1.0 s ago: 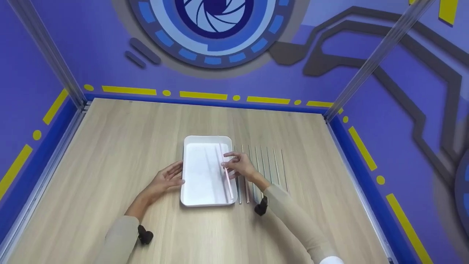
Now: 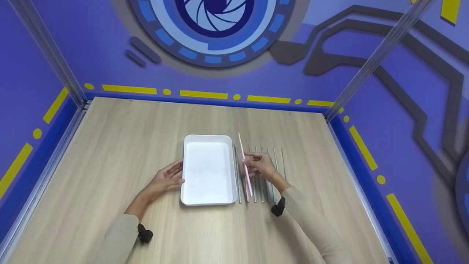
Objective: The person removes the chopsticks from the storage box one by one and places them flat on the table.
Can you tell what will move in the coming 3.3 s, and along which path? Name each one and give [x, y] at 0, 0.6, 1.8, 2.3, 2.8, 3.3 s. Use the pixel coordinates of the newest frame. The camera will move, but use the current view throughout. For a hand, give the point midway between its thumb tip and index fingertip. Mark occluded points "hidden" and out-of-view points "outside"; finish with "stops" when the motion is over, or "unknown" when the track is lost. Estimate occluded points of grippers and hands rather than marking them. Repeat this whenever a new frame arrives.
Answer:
pink chopstick: [245, 164] [261, 163] [290, 173] stops
right hand: [246, 160] [262, 162] [292, 170] [295, 172] stops

